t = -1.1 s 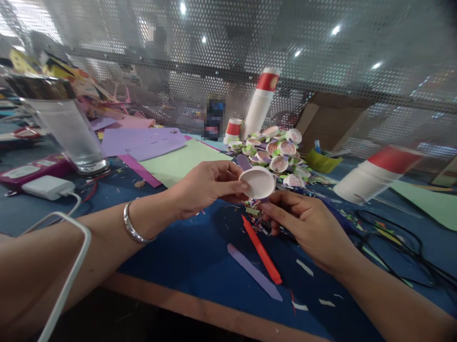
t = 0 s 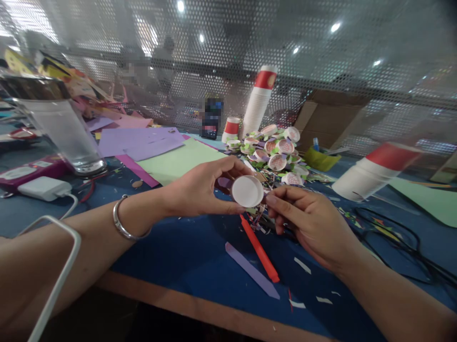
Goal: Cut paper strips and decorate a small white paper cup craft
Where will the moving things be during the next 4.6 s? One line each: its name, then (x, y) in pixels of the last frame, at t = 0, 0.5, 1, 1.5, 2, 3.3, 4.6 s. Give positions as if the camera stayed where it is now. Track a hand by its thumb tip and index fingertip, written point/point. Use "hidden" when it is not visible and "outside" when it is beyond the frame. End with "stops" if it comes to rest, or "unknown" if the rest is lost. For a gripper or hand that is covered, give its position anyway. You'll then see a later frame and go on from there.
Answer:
small white paper cup craft with purple tabs: (247, 192) (244, 193) (241, 193) (221, 214) (222, 218) stops
purple paper strip: (252, 270) (252, 270) (252, 270) (252, 270) (252, 270) hidden (242, 194)
left hand: (252, 213)/(254, 180) (245, 213)/(249, 181) (236, 213)/(247, 182) (211, 231)/(230, 208) (223, 204)/(236, 190) (262, 241)/(259, 242) (243, 204)/(258, 179)
right hand: (262, 197)/(264, 207) (259, 199)/(260, 209) (260, 200)/(262, 213) (254, 216)/(259, 230) (270, 203)/(270, 208) (284, 228)/(298, 237) (268, 207)/(256, 210)

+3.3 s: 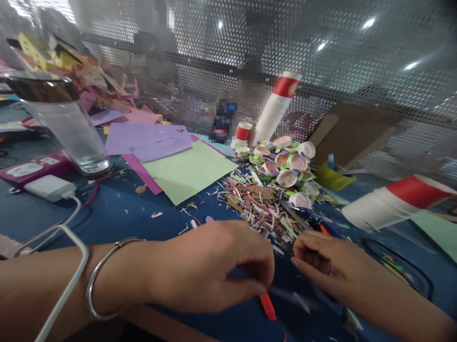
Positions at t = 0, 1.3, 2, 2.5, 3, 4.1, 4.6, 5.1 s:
small white paper cup craft with purple tabs: (223, 244) (223, 244) (223, 244) (223, 244) (223, 244) (254, 254) (254, 241) (226, 235)
purple paper strip: hidden (247, 220) (259, 234) (250, 213) (208, 215) hidden hidden hidden
small dark metal snips: hidden (276, 241) (274, 247) (273, 245) (286, 262) hidden hidden hidden
left hand: (265, 286)/(261, 288) (248, 233)/(266, 206) (259, 249)/(281, 221) (245, 227)/(264, 203) (202, 205)/(219, 210) (240, 251)/(270, 239) (249, 235)/(251, 204) (226, 224)/(231, 200)
right hand: (287, 258)/(300, 270) (274, 243)/(260, 234) (274, 247)/(260, 243) (274, 257)/(262, 243) (285, 266)/(275, 257) (265, 254)/(258, 253) (268, 245)/(259, 249) unknown

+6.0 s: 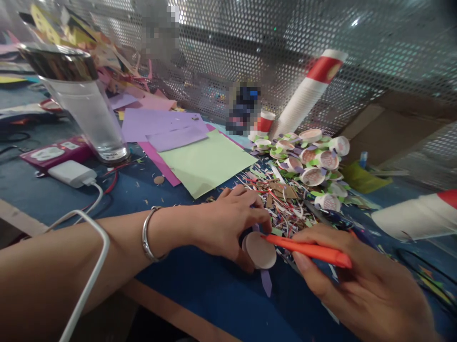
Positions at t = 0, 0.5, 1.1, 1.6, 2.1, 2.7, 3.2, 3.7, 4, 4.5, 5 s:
orange-red marker pen: (308, 250) (313, 247) (301, 244) (305, 251) (310, 245) (302, 241) (300, 244) (306, 248) (307, 245) (308, 247) (305, 242)

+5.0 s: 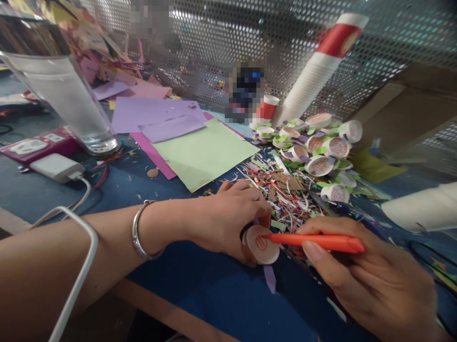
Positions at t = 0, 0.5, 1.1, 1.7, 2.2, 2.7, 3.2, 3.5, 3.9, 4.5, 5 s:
orange-red marker pen: (316, 241) (320, 247) (311, 247) (319, 250) (318, 241) (327, 244) (327, 247) (324, 253) (319, 254) (331, 247) (325, 242)
right hand: (307, 238)/(298, 235) (310, 244)/(302, 243) (303, 246)/(294, 243) (308, 246)/(300, 244) (307, 239)/(299, 238) (315, 241)/(309, 241) (316, 244)/(308, 241) (314, 248)/(303, 248) (310, 250)/(301, 250) (323, 239)/(317, 240) (314, 238)/(308, 238)

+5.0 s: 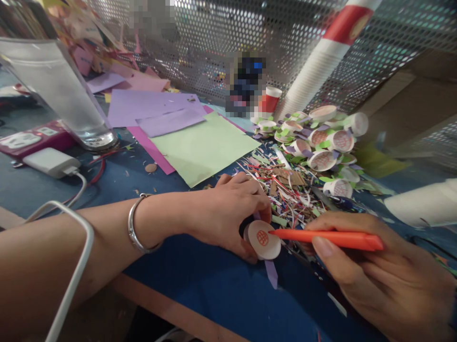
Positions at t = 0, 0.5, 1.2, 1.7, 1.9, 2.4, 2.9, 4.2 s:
orange-red marker pen: (328, 237) (323, 239) (307, 238) (317, 245) (312, 246) (304, 246) (322, 247) (323, 245)
left hand: (258, 266)/(264, 227) (256, 266)/(263, 227) (255, 266)/(264, 226) (253, 259)/(264, 227) (256, 261)/(264, 228) (253, 264)/(264, 227) (256, 256)/(263, 228) (255, 262)/(265, 228)
right hand: (316, 233)/(310, 233) (308, 236)/(303, 229) (298, 238)/(291, 232) (307, 241)/(299, 238) (302, 244)/(293, 241) (298, 246)/(285, 243) (311, 242)/(304, 241) (311, 237)/(304, 245)

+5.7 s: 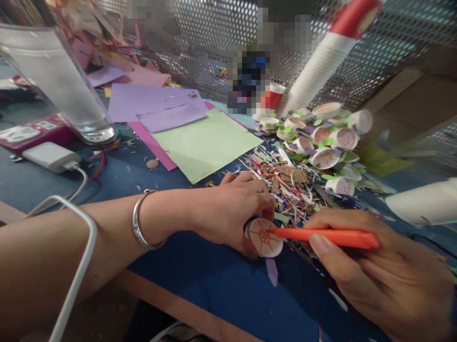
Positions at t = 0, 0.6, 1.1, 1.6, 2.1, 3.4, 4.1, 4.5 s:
orange-red marker pen: (325, 237) (329, 240) (332, 246) (312, 240) (308, 227) (317, 250) stops
right hand: (312, 228)/(306, 230) (316, 233)/(308, 230) (318, 241)/(312, 240) (306, 232)/(299, 243) (300, 228)/(293, 221) (308, 243)/(299, 249) stops

